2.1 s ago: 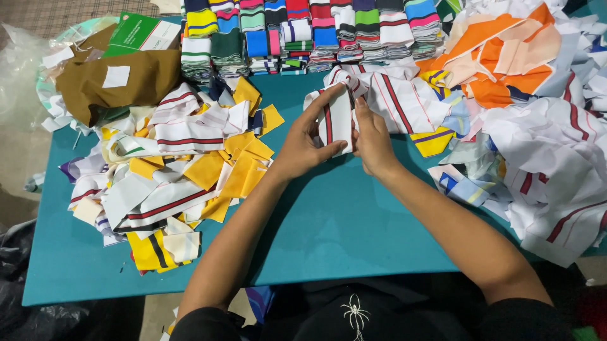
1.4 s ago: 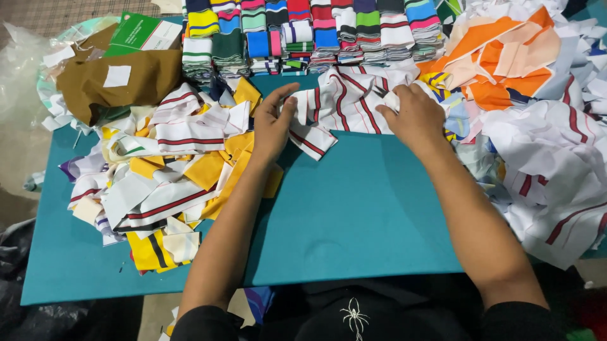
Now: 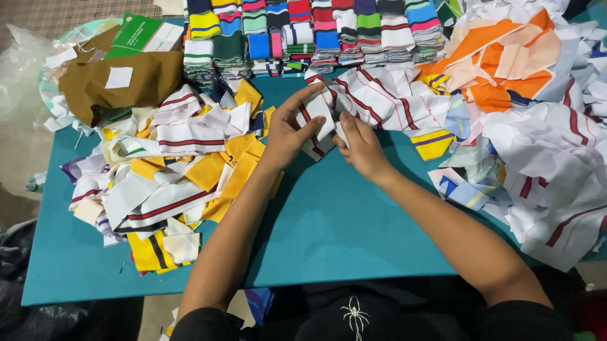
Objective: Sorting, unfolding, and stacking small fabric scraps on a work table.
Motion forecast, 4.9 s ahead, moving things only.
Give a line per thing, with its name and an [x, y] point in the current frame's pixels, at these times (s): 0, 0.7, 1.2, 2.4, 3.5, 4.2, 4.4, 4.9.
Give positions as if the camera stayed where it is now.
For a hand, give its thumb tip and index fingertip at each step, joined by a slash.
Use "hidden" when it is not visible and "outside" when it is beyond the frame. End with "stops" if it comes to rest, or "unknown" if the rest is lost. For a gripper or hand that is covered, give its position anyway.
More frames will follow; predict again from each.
thread snips with white handle: [340, 127] [344, 113] [344, 119] [344, 116] [351, 114] [345, 121] [337, 125] [356, 109]
narrow white strip with red stripe: [317, 125] [322, 123] [321, 122] [325, 123] [334, 125] [324, 132] [319, 132] [317, 132]
left hand: [323, 116]/[319, 82] [334, 124]/[323, 81] [334, 123]/[320, 78] [339, 130]/[322, 78] [352, 141]/[334, 83] [327, 115]/[316, 85] [311, 110]/[302, 80] [304, 111]/[302, 82]
right hand: [344, 111]/[337, 142] [345, 112]/[341, 138] [345, 112]/[340, 140] [347, 108]/[346, 136] [350, 104]/[352, 111] [347, 106]/[344, 135] [340, 111]/[342, 139] [347, 119]/[360, 98]

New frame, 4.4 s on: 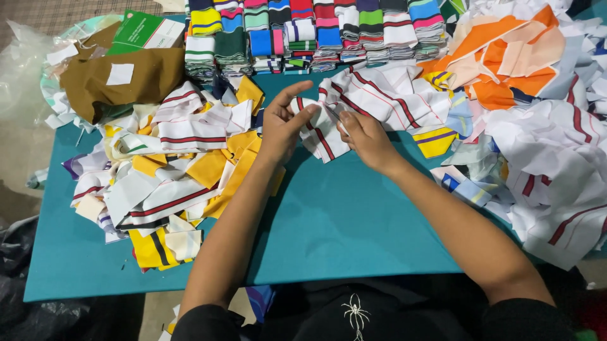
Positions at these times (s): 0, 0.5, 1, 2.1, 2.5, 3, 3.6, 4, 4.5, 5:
thread snips with white handle: [339, 123] [358, 107] [365, 100] [328, 106] [330, 106] [335, 118] [333, 117] [336, 113] stops
left hand: [313, 108]/[304, 78] [306, 109]/[304, 80] [319, 109]/[320, 76] [309, 97]/[313, 82] [311, 100]/[309, 69] [322, 112]/[323, 88] [326, 118]/[323, 87] [333, 122]/[330, 90] stops
right hand: [342, 110]/[344, 138] [349, 117]/[362, 97] [348, 101]/[357, 101] [343, 106]/[333, 124] [340, 107]/[344, 136] [341, 106]/[341, 139] [339, 110]/[342, 137] [339, 107]/[342, 134] stops

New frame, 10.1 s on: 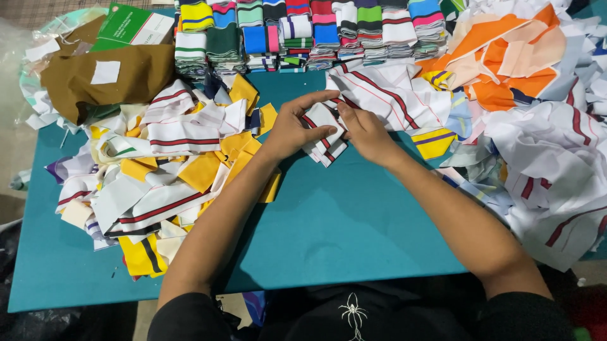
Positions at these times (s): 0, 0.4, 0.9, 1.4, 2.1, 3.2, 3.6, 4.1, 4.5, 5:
thread snips with white handle: [340, 117] [339, 114] [337, 115] [338, 121] [341, 123] [342, 121] [393, 83] [418, 72] [411, 73] [344, 128]
large white cloth with red stripes: [385, 95] [386, 97] [388, 96] [391, 96] [393, 98] [389, 106] [370, 109] stops
narrow white strip with red stripe: [323, 131] [323, 132] [323, 137] [325, 141] [326, 140] [319, 136] [343, 120] [345, 102] [326, 143] [316, 147]
left hand: [336, 131]/[336, 90] [336, 130]/[336, 89] [331, 117]/[333, 93] [336, 130]/[338, 103] [333, 135]/[341, 104] [322, 102]/[319, 74] [344, 133]/[340, 117] [316, 107]/[316, 67] [281, 90]/[295, 68] [321, 132]/[322, 125]
right hand: [342, 100]/[349, 133] [340, 99]/[350, 138] [341, 104]/[345, 139] [340, 101]/[340, 134] [345, 108]/[330, 114] [326, 130]/[328, 127] [370, 79]/[371, 82] [405, 64]/[411, 64] [396, 71]/[401, 71] [329, 138]/[338, 120]

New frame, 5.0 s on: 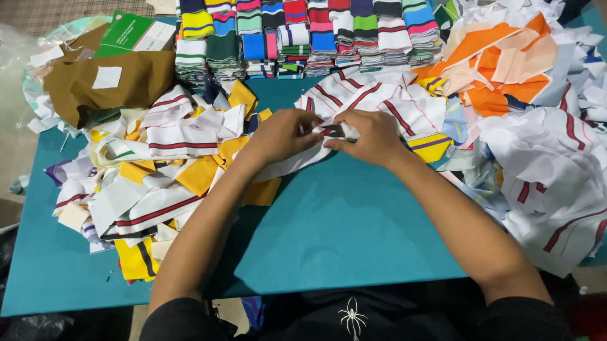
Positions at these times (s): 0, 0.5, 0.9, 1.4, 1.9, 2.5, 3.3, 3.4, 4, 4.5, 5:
thread snips with white handle: [341, 132] [360, 54] [395, 37] [397, 42] [379, 42] [379, 62] [371, 25] [389, 13] [415, 18] outside [402, 30]
large white cloth with red stripes: [370, 102] [370, 102] [370, 102] [370, 102] [370, 102] [370, 102] [339, 94] [334, 77] [309, 85] [290, 84] [315, 121]
narrow white strip with red stripe: [313, 150] [336, 97] [335, 98] [337, 98] [339, 114] [175, 115] [158, 127] stops
left hand: [319, 136]/[320, 130] [330, 125]/[336, 108] [318, 108]/[311, 122] [309, 125]/[326, 112] [348, 153]/[353, 141] [148, 104]/[155, 104] [334, 59]/[338, 78] [319, 34]/[332, 33] [280, 55]/[268, 21] [246, 14]/[256, 4] [269, 50]/[251, 13]
right hand: [327, 141]/[336, 125] [331, 71]/[356, 74] [381, 58]/[375, 49] [377, 67]/[384, 65] [344, 70]/[356, 71] [363, 81]/[370, 82] [352, 44]/[352, 42] [359, 36]/[377, 33] [383, 51]/[398, 47] [444, 18]/[443, 5] [383, 43]/[388, 37]

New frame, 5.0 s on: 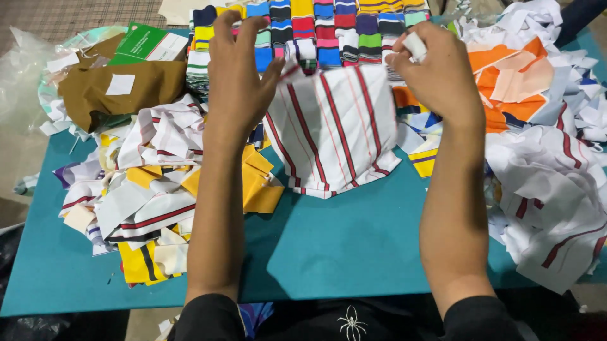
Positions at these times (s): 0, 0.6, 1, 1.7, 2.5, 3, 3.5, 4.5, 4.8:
thread snips with white handle: [411, 45] [395, 55] [390, 62] [363, 76] [410, 45] [392, 79] [396, 78] [404, 67] [402, 70]
large white cloth with red stripes: [332, 128] [329, 130] [335, 111] [336, 115] [347, 106] [342, 127] [333, 103] stops
left hand: [281, 60]/[267, 25] [339, 192]/[343, 172] [328, 128]/[321, 105] [336, 71]/[334, 87] [299, 115]/[305, 112] [329, 134]/[296, 142] [291, 76]/[292, 76] [282, 72]/[310, 53] [289, 83]/[321, 52]
right hand: [392, 57]/[397, 52] [375, 68]/[381, 68] [372, 76]/[379, 76] [351, 99]/[352, 89] [397, 61]/[407, 69] [392, 94]/[388, 102] [380, 95]/[399, 101] [395, 81]/[395, 85] [395, 83]/[407, 91]

